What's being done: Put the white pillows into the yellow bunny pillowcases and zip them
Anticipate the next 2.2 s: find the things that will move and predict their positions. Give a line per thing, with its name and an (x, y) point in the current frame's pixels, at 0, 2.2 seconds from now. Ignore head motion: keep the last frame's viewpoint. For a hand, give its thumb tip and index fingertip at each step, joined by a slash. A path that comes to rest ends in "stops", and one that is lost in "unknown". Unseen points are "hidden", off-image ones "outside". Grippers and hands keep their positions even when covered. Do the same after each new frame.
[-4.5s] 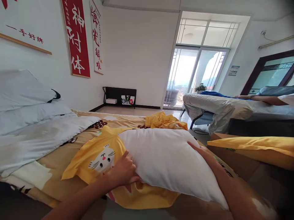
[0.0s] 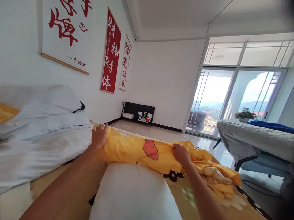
yellow bunny pillowcase: (138, 152) (133, 146)

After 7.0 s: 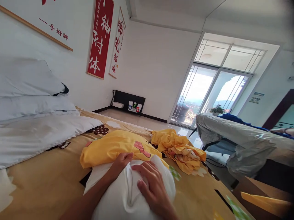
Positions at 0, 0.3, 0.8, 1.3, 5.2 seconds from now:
white pillow: (131, 189) (126, 190) (128, 186) (126, 192) (127, 171)
yellow bunny pillowcase: (120, 147) (120, 147) (120, 147) (130, 148) (110, 141)
left hand: (135, 154)/(129, 163) (128, 153)/(123, 162) (104, 163)/(100, 173) (121, 156)/(121, 144) (102, 166)/(101, 166)
right hand: (140, 181)/(135, 169) (113, 184)/(108, 169) (134, 179)/(133, 187) (129, 204)/(128, 203) (129, 149)/(131, 151)

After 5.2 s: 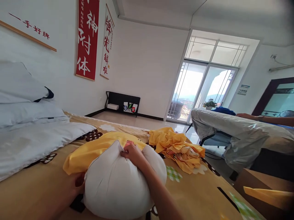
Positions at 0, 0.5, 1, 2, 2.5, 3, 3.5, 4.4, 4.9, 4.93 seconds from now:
white pillow: (122, 182) (109, 186) (121, 192) (119, 198) (121, 195) (131, 197) (129, 174) (140, 169) (165, 175) (166, 175)
yellow bunny pillowcase: (101, 148) hidden hidden (113, 148) (113, 149) (113, 149) (108, 142) (116, 140) (137, 137) (141, 137)
right hand: (124, 155)/(126, 158) (98, 165)/(96, 161) (119, 162)/(121, 168) (116, 164)/(116, 164) (117, 162)/(120, 164) (134, 171)/(133, 168) (92, 207)/(103, 167) (122, 168)/(127, 146) (153, 159)/(159, 151) (156, 159)/(162, 152)

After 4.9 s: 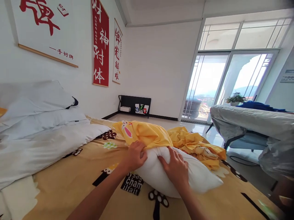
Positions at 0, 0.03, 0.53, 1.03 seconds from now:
white pillow: (172, 171) (174, 171) (174, 173) (182, 170)
yellow bunny pillowcase: (145, 134) (148, 134) (153, 133) (159, 132)
left hand: (142, 152)/(144, 152) (143, 154)/(147, 152) (144, 145)/(148, 147) (150, 145)/(152, 148)
right hand: (160, 156)/(166, 148) (164, 156)/(170, 149) (170, 159)/(178, 153) (161, 168)/(158, 157)

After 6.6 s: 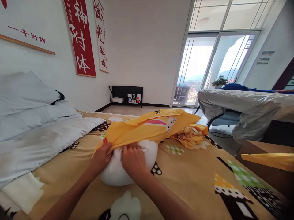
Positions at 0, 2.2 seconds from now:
white pillow: (129, 162) (138, 138)
yellow bunny pillowcase: (147, 127) (153, 109)
left hand: (112, 152)/(113, 152) (107, 102)/(111, 107)
right hand: (126, 152)/(125, 152) (114, 122)/(116, 108)

